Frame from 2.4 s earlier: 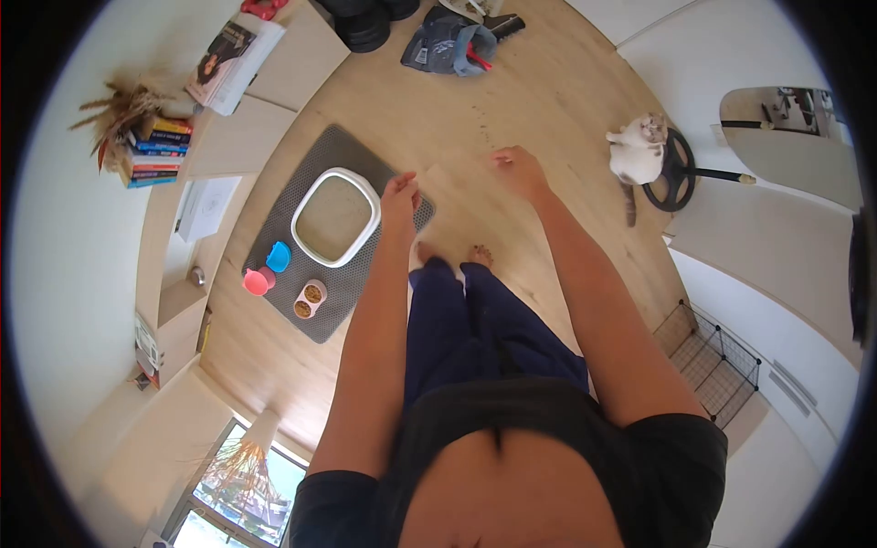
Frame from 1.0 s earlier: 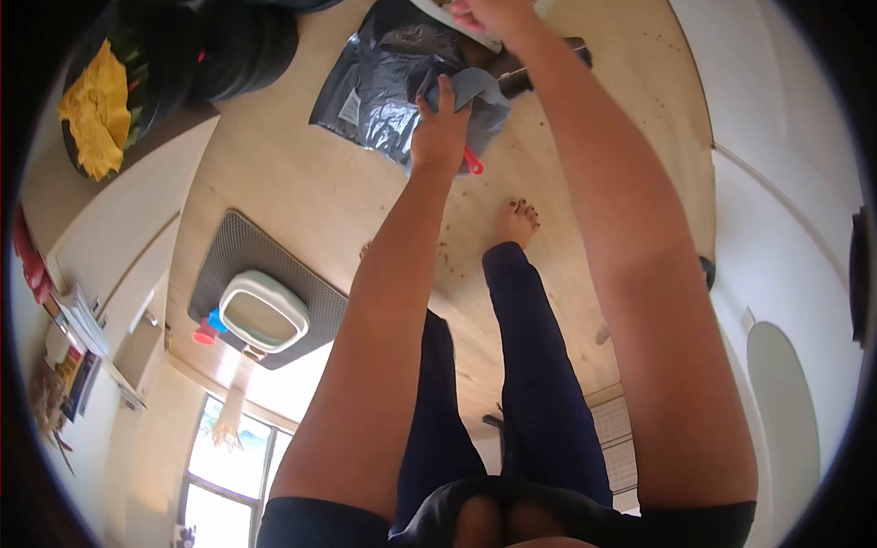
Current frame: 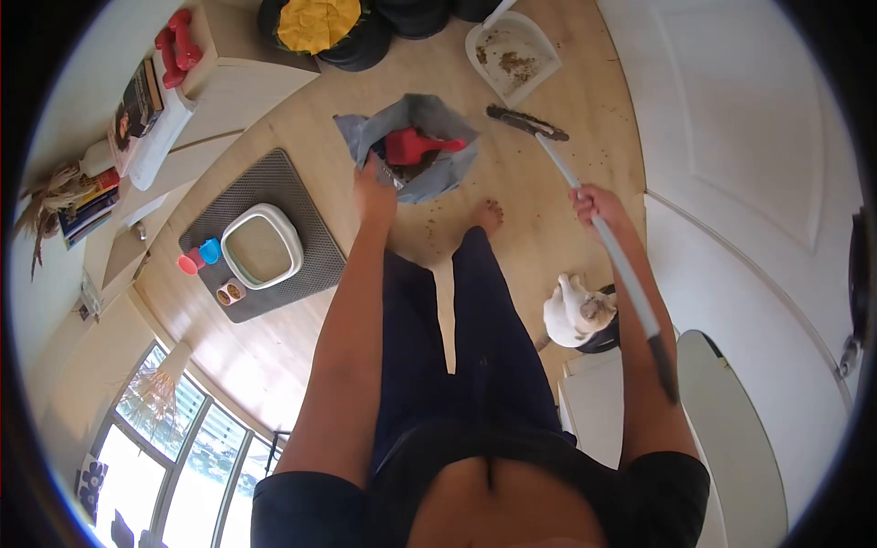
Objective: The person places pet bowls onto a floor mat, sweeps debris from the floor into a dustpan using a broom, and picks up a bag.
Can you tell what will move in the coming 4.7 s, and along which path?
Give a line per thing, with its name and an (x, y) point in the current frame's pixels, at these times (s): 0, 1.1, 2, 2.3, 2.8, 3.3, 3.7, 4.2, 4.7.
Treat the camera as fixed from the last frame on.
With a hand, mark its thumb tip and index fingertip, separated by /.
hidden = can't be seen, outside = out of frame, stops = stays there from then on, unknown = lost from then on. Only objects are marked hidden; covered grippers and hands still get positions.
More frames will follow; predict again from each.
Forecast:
gray plastic bag: (411, 148) (308, 219) (287, 235) (287, 236) (290, 231) (269, 227) (273, 222) (298, 206) (333, 196)
broom with white handle and black head: (570, 178) (411, 183) (432, 181) (400, 169) (409, 142) (365, 187) (467, 243) (441, 285) (467, 306)
left hand: (383, 185)/(372, 149) (285, 274)/(270, 254) (266, 282)/(253, 263) (266, 287)/(251, 264) (268, 283)/(253, 263) (252, 282)/(237, 264) (252, 276)/(239, 256) (272, 262)/(258, 238) (304, 250)/(292, 223)
right hand: (580, 186)/(572, 189) (446, 250)/(442, 229) (439, 260)/(437, 241) (410, 228)/(405, 209) (413, 213)/(413, 196) (376, 232)/(371, 215) (488, 313)/(477, 292) (471, 332)/(458, 315) (494, 356)/(481, 338)

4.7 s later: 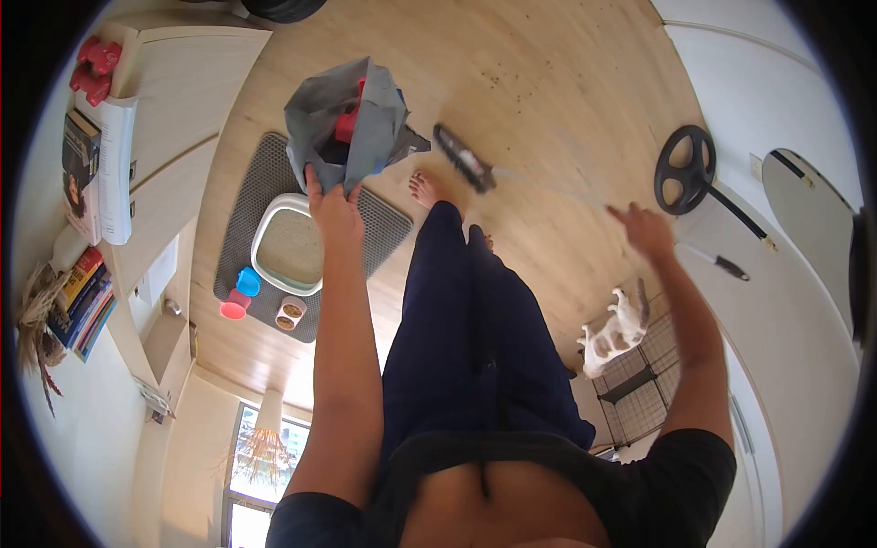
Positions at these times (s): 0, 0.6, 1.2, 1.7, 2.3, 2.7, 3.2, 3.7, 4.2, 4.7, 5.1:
gray plastic bag: (349, 123) (368, 112) (352, 76) (306, 73) (261, 77) (263, 107) (283, 80) (294, 47) (305, 37) stops
broom with white handle and black head: (562, 190) (603, 125) (629, 115) (536, 41) outside (437, 8) outside outside (522, 16) (607, 71) (564, 52)
left hand: (341, 185)/(310, 165) (362, 172)/(331, 148) (342, 130)/(312, 99) (298, 92)/(268, 84) (256, 85)/(227, 84) (246, 112)/(223, 120) (273, 81)/(247, 88) (293, 38)/(277, 37) outside unknown
right hand: (633, 224)/(609, 208) (678, 176)/(656, 153) (680, 152)/(661, 136) (603, 80)/(582, 61) (566, 9)/outside (503, 12)/(479, 6) outside outside (602, 75)/(588, 55) (665, 136)/(649, 110) (616, 106)/(599, 84)

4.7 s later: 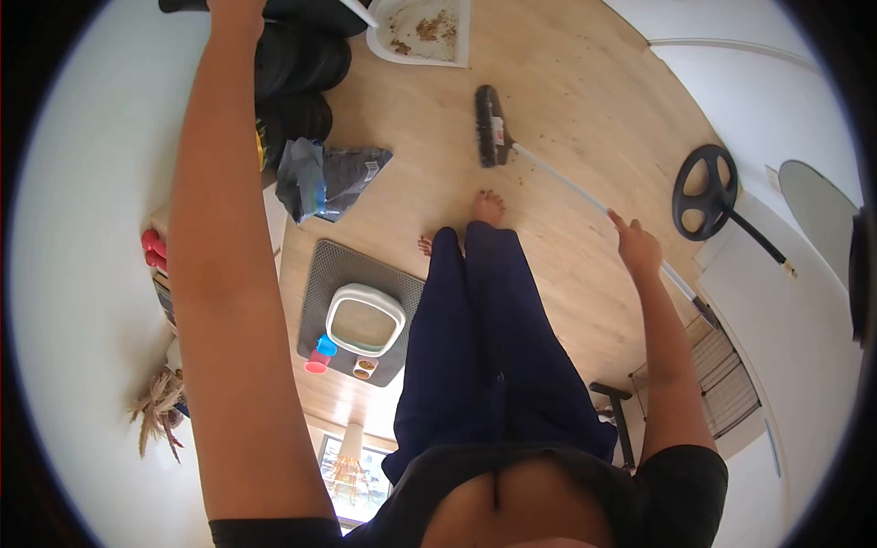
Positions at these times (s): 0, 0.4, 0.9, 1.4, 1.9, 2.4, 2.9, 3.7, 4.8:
broom with white handle and black head: (565, 181) (516, 185) (526, 148) (497, 115) (425, 77) (547, 152) (535, 160) (525, 87) outside
white long-handled dustpan: (418, 29) (429, 22) outside outside outside outside (531, 0) outside outside
rolled black exercise mat: (308, 14) (308, 14) (308, 14) (308, 14) (308, 14) (308, 14) (308, 14) outside (358, 118)
right hand: (626, 234)/(609, 211) (570, 223)/(554, 204) (591, 206)/(575, 183) (549, 170)/(540, 149) (466, 105)/(459, 93) (580, 223)/(579, 207) (578, 230)/(572, 209) (579, 149)/(569, 127) outside

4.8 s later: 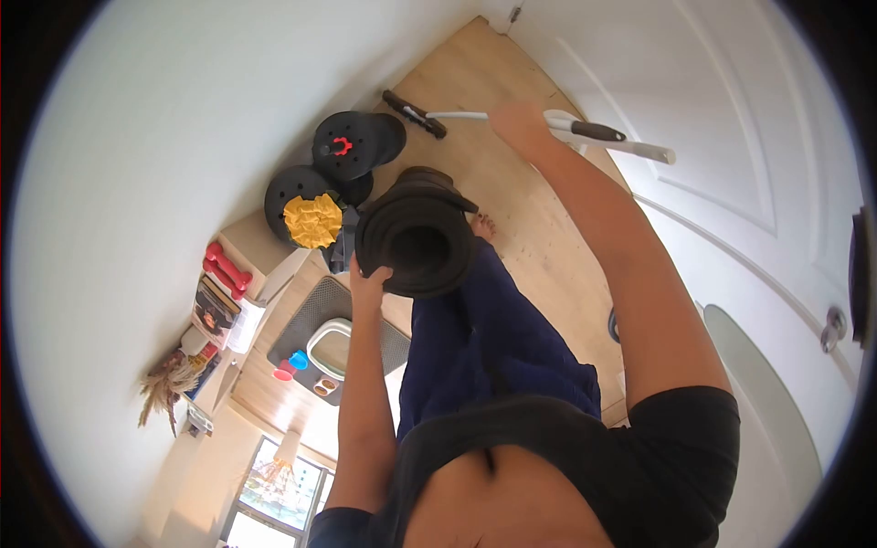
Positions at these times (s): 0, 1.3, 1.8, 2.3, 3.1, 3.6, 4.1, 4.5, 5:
broom with white handle and black head: (469, 115) (449, 112) (509, 132) (496, 117) (519, 123) (516, 147) (492, 83) (523, 129) (510, 166)
rolled black exercise mat: (417, 236) (399, 222) (398, 216) (391, 216) (393, 220) (393, 221) (395, 222) (396, 222) (400, 215)
left hand: (385, 269)/(364, 246) (380, 235)/(339, 219) (380, 228)/(340, 212) (372, 231)/(335, 214) (374, 237)/(337, 218) (374, 239)/(339, 221) (371, 241)/(342, 222) (372, 241)/(342, 222) (379, 225)/(349, 206)
right hand: (499, 122)/(501, 123) (488, 114)/(487, 113) (551, 169)/(545, 160) (527, 155)/(524, 144) (544, 175)/(544, 164) (534, 201)/(534, 191) (513, 123)/(511, 115) (537, 175)/(538, 163) (538, 223)/(536, 208)

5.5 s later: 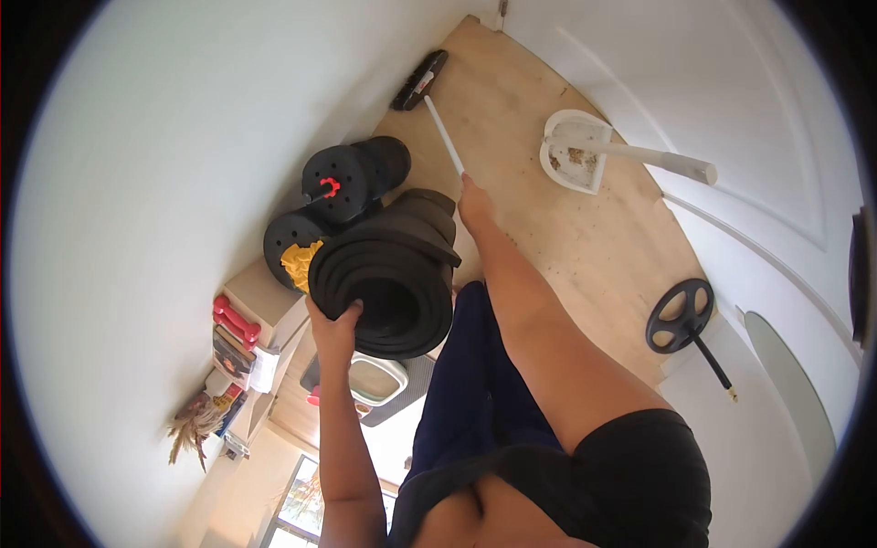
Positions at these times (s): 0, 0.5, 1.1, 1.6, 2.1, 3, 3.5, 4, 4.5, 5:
broom with white handle and black head: (444, 134) (566, 257) (540, 254) (518, 242) (514, 233) (548, 300) (569, 264) (563, 178) (597, 187) (612, 298)
white long-handled dustpan: (575, 151) (575, 151) (575, 151) (575, 151) (575, 151) (579, 169) (619, 185) (668, 227) (665, 225) (668, 252)
rolled black exercise mat: (386, 278) (362, 236) (356, 99) (370, 74) (356, 99) (424, 122) stops
left hand: (356, 302)/(323, 282) (301, 275)/(280, 252) (305, 104)/(245, 116) (318, 82)/(275, 91) (297, 112)/(272, 142) (718, 225)/(732, 173) (779, 212)/(767, 193) unknown
right hand: (469, 193)/(468, 177) (595, 325)/(592, 307) (563, 325)/(566, 310) (535, 317)/(540, 304) (528, 305)/(530, 290) (547, 376)/(548, 359) (569, 333)/(571, 314) (574, 238)/(573, 220) (603, 253)/(602, 240) (589, 360)/(592, 350)

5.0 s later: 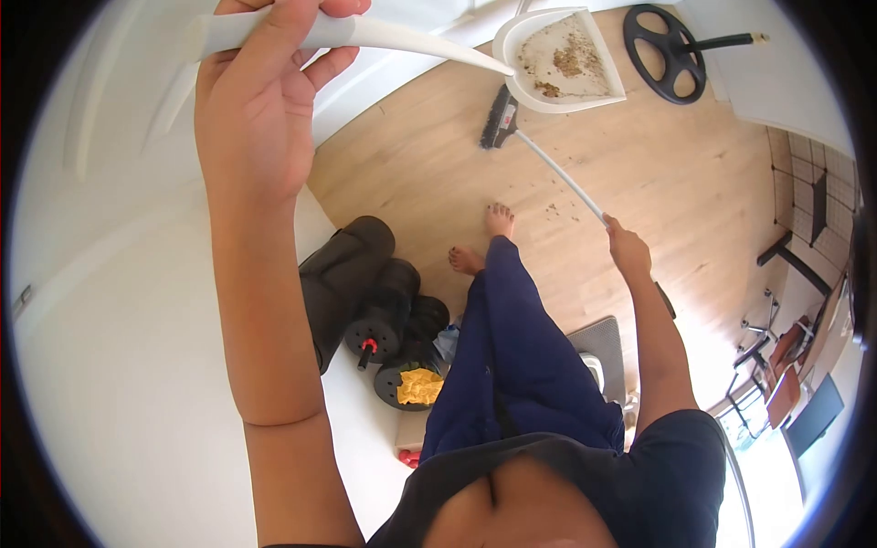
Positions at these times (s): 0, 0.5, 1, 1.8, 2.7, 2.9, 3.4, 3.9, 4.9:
broom with white handle and black head: (559, 170) (482, 145) (601, 159) (605, 185) (588, 242) (541, 242) (593, 287) (573, 145) (636, 135)
white long-handled dustpan: (556, 60) (647, 67) (684, 86) (688, 101) (657, 109) (652, 117) (652, 120) (693, 105) (706, 93)
right hand: (612, 229)/(608, 217) (536, 175)/(525, 162) (633, 220)/(629, 208) (607, 259)/(607, 248) (586, 319)/(587, 300) (551, 313)/(551, 294) (594, 356)/(595, 335) (570, 197)/(570, 183) (635, 193)/(634, 181)

